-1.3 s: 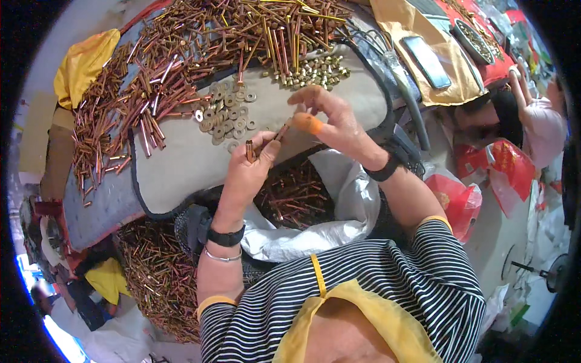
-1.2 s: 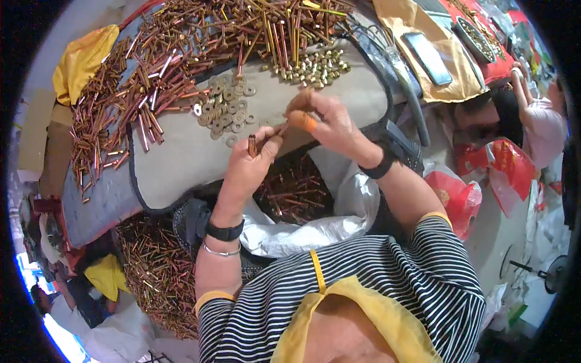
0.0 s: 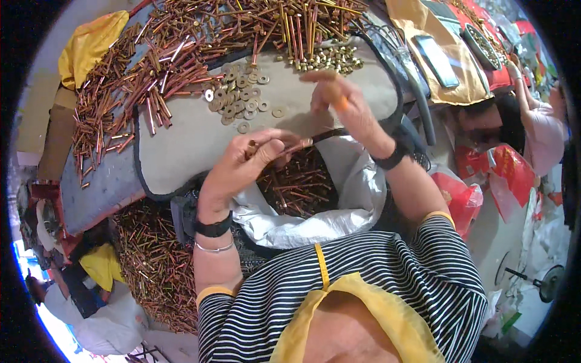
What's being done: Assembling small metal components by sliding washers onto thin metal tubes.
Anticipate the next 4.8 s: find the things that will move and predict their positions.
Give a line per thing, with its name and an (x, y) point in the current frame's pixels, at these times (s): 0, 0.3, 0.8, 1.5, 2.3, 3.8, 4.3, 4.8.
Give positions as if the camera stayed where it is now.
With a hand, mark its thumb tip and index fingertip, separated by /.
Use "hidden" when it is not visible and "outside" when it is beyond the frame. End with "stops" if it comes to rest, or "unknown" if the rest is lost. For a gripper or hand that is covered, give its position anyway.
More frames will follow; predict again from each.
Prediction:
copper-colored sleeve tube: (252, 148) (193, 118) (227, 108) (196, 106) (207, 105) (250, 103) (290, 107) (263, 106)
long copper-colored bolt: (255, 49) (254, 50) (282, 79) (292, 114) (284, 110) (298, 109) (307, 106) (260, 102)
left hand: (282, 142)/(289, 138) (209, 106)/(228, 106) (224, 108)/(230, 93) (195, 106)/(198, 102) (203, 106)/(209, 99) (246, 104)/(247, 100) (302, 115)/(301, 100) (259, 105)/(273, 94)
right hand: (316, 92)/(304, 90) (272, 63)/(262, 57) (296, 61)/(293, 55) (310, 114)/(305, 111) (299, 103)/(299, 103) (289, 114)/(290, 71) (297, 109)/(297, 71) (334, 90)/(324, 84)

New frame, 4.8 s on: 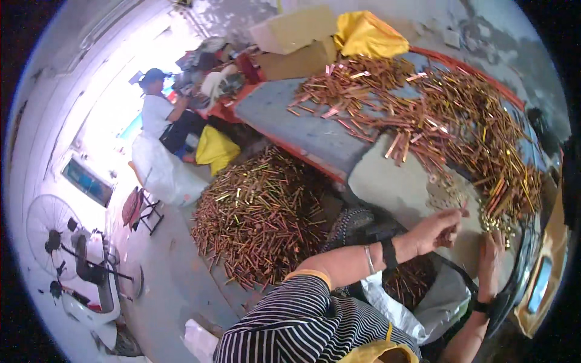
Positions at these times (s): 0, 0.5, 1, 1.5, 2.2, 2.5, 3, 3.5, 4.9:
copper-colored sleeve tube: (457, 215) (462, 217) (470, 246) (470, 247) (462, 244) (458, 243) (460, 243) (462, 245) hidden
long copper-colored bolt: (461, 212) (469, 213) (480, 245) (476, 249) (467, 246) (462, 245) (466, 243) (465, 245) hidden
left hand: (457, 212)/(466, 214) (465, 216)/(470, 221) (471, 249)/(473, 251) (462, 252)/(466, 249) (467, 251)/(470, 248) (457, 247)/(460, 248) (455, 247)/(456, 248) (458, 250)/(459, 248) (458, 214)/(466, 193)
right hand: (487, 247)/(486, 238) (495, 245)/(498, 236) (491, 245)/(491, 242) (489, 250)/(489, 246) (490, 258)/(489, 252) (475, 244)/(476, 242) (477, 247)/(477, 242) (480, 247)/(478, 244) (504, 260)/(508, 250)

